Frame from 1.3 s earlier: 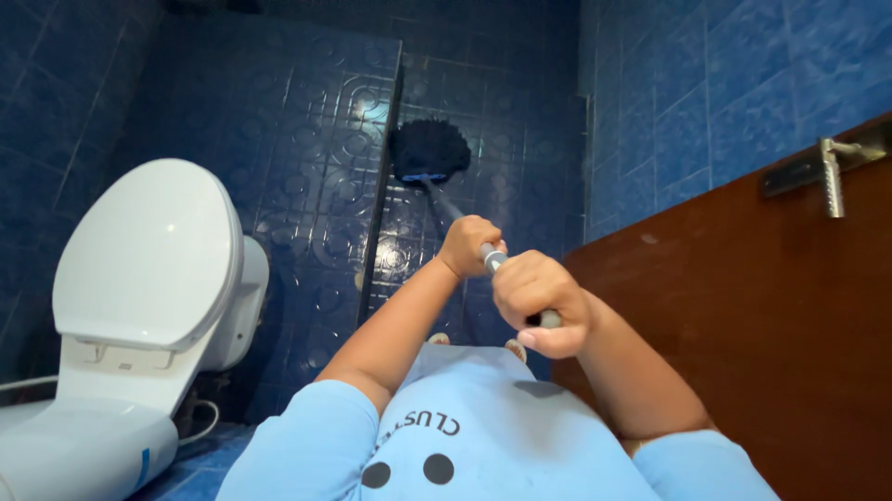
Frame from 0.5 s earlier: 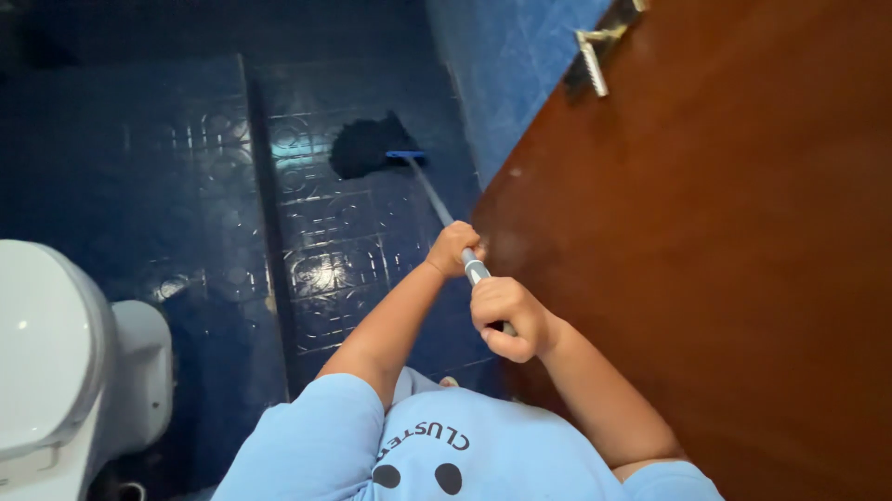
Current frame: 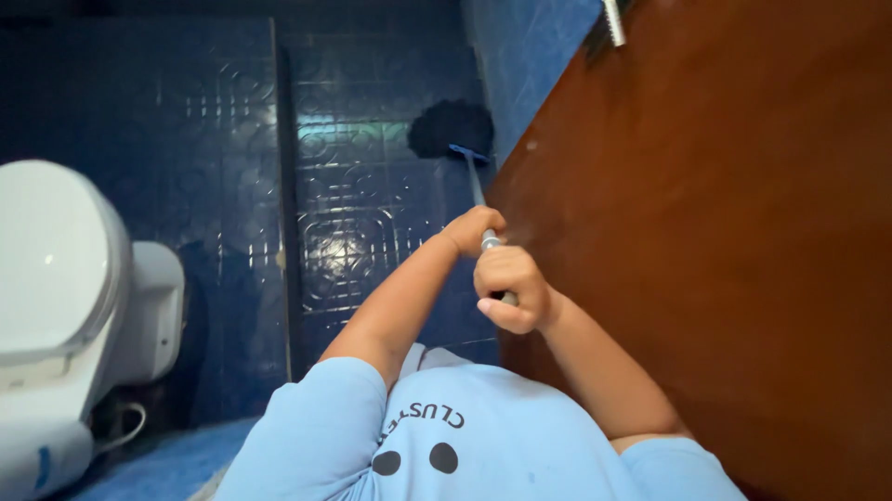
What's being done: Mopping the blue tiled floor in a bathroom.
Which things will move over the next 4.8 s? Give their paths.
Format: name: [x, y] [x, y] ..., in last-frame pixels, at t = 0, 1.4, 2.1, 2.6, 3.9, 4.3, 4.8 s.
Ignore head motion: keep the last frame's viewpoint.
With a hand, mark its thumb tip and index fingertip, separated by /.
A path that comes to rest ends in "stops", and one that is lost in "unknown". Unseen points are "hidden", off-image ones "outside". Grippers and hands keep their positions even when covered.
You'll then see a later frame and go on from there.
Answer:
mop with dark blue head and grey handle: [477, 189] [323, 199] [337, 161] [391, 164] [438, 176] [398, 200] [336, 253]
left hand: [502, 244]/[498, 238] [385, 235]/[375, 240] [405, 219]/[392, 220] [445, 233]/[428, 230] [447, 238]/[440, 233] [445, 236]/[438, 235] [399, 274]/[386, 283]
right hand: [487, 307]/[496, 299] [380, 317]/[388, 306] [347, 275]/[362, 266] [385, 279]/[396, 276] [379, 275]/[393, 273] [416, 321]/[430, 312] [413, 393]/[425, 374]

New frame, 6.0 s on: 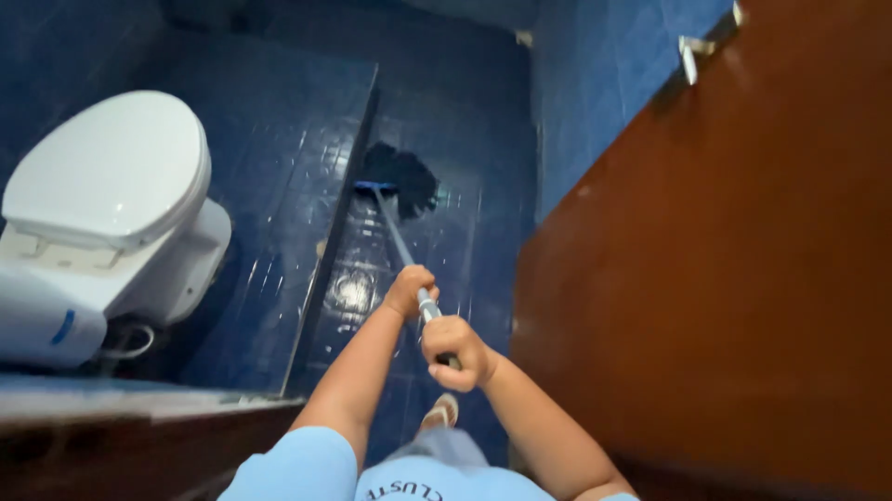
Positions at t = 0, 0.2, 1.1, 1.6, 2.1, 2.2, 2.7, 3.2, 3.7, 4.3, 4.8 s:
mop with dark blue head and grey handle: [399, 244] [395, 300] [392, 356] [488, 364] [536, 404] [536, 370] [530, 423] [469, 371] [419, 404] [342, 483] [327, 473]
left hand: [437, 289]/[426, 291] [437, 334]/[425, 334] [440, 371]/[426, 372] [506, 382]/[494, 383] [553, 423]/[538, 421] [545, 386]/[534, 384] [570, 436]/[558, 431] [490, 383]/[483, 380] [469, 399]/[455, 402] [423, 458]/[404, 465] [407, 461]/[393, 465]
right hand: [438, 373]/[444, 365] [417, 469]/[426, 457] outside outside outside outside outside outside outside outside outside

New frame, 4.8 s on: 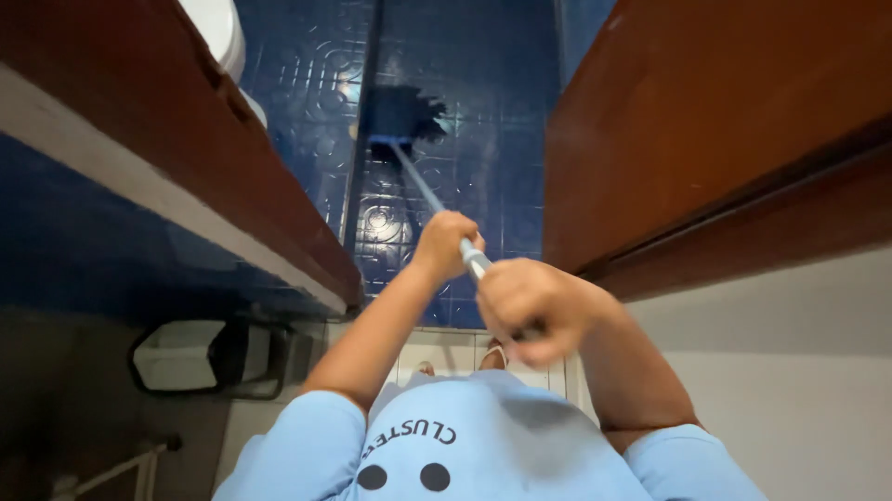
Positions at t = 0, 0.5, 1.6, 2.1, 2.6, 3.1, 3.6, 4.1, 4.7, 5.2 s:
mop with dark blue head and grey handle: [425, 192] [427, 197] [626, 353] [605, 312] [555, 243] [556, 214] [566, 249] [503, 218] [433, 234] [424, 241]
left hand: [482, 240]/[469, 246] [471, 233]/[457, 238] [647, 364]/[650, 357] [673, 309]/[678, 299] [603, 280]/[598, 276] [609, 259]/[602, 248] [639, 292]/[627, 286] [541, 256]/[532, 253] [498, 255]/[481, 255] [488, 249]/[483, 240]
right hand: [510, 350]/[523, 341] [487, 330]/[493, 321] [664, 478]/[684, 464] [649, 335]/[664, 330] [593, 277]/[599, 289] [607, 253]/[604, 261] [661, 285]/[671, 306] [519, 269]/[532, 277] [473, 288]/[491, 290] [469, 274]/[489, 273]

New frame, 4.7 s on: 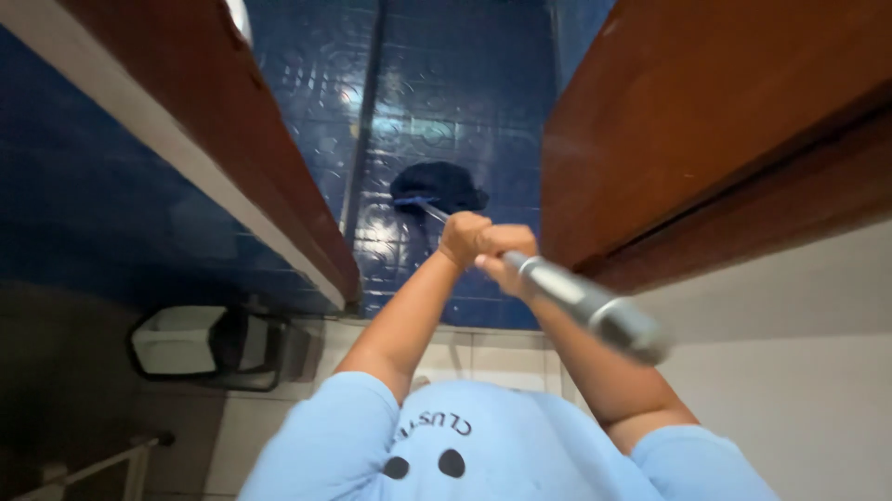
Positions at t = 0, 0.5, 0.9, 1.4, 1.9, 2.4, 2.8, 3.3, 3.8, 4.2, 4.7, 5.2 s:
mop with dark blue head and grey handle: [438, 214] [430, 218] [410, 234] [442, 260] [581, 339] [615, 401] [606, 381] [618, 431] [614, 412] [651, 440] [584, 433] [450, 411]
left hand: [500, 241]/[483, 240] [491, 230]/[486, 221] [477, 244]/[465, 245] [499, 277]/[488, 270] [628, 366]/[620, 350] [672, 422]/[658, 408] [640, 413]/[638, 399] [664, 446]/[661, 439] [665, 435]/[650, 418] [703, 450]/[693, 442] [646, 408]/[637, 406] [507, 375]/[496, 376]
right hand: [477, 260]/[495, 264] [474, 246]/[494, 245] [451, 260]/[476, 270] [500, 298]/[523, 306] [660, 412]/[681, 433] [711, 473]/[729, 499] [677, 478]/[696, 497] outside outside outside outside [561, 492]/[583, 487]

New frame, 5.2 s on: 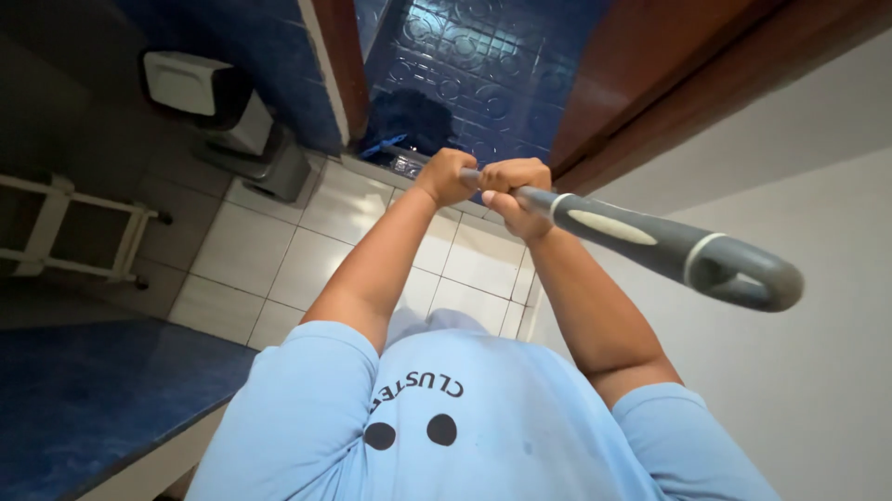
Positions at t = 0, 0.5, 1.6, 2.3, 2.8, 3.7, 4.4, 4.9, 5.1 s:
mop with dark blue head and grey handle: [414, 156] [452, 177] [423, 9] outside outside outside outside outside outside
left hand: [479, 178]/[468, 178] [528, 191]/[518, 193] [467, 94]/[464, 86] [456, 34]/[450, 27] [506, 28]/[497, 11] [480, 1]/[464, 5] [463, 16]/[448, 21] [497, 47]/[482, 44] [506, 56]/[496, 53]
right hand: [487, 198]/[508, 203] [555, 204]/[578, 218] [450, 47]/[457, 60] outside outside outside outside outside [457, 15]/[465, 15]

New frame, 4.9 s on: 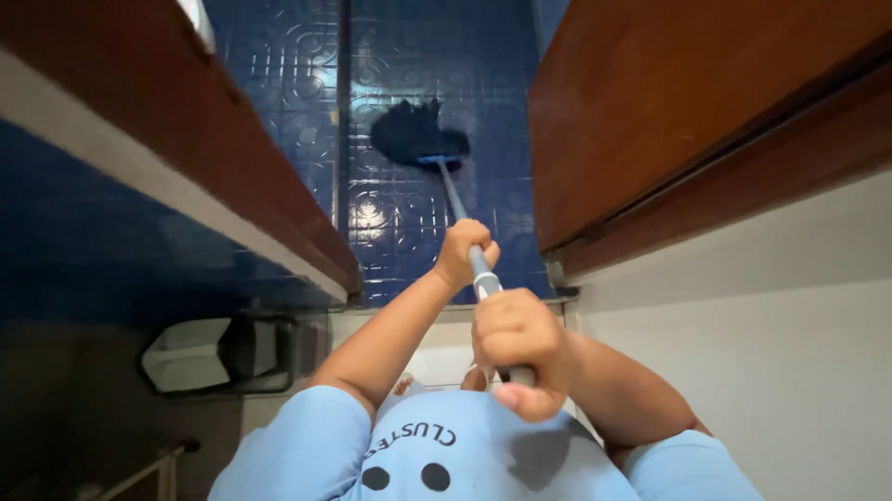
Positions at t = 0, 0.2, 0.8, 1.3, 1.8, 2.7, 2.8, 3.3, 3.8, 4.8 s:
mop with dark blue head and grey handle: [456, 202] [472, 182] [546, 183] [573, 151] [560, 131] [558, 227] [563, 258] [555, 283] [673, 483] [599, 361]
left hand: [495, 247]/[480, 251] [496, 231]/[486, 233] [570, 242]/[558, 243] [592, 210]/[579, 209] [562, 185]/[553, 187] [571, 272]/[561, 273] [579, 302]/[565, 305] [548, 302]/[537, 302] outside/[661, 482] [593, 376]/[583, 378]
right hand: [503, 393]/[497, 371] [501, 346]/[502, 328] [679, 359]/[659, 340] [674, 295]/[665, 283] [598, 259]/[600, 250] [632, 427]/[625, 405] outside/[655, 472] [563, 476]/[569, 458] outside outside

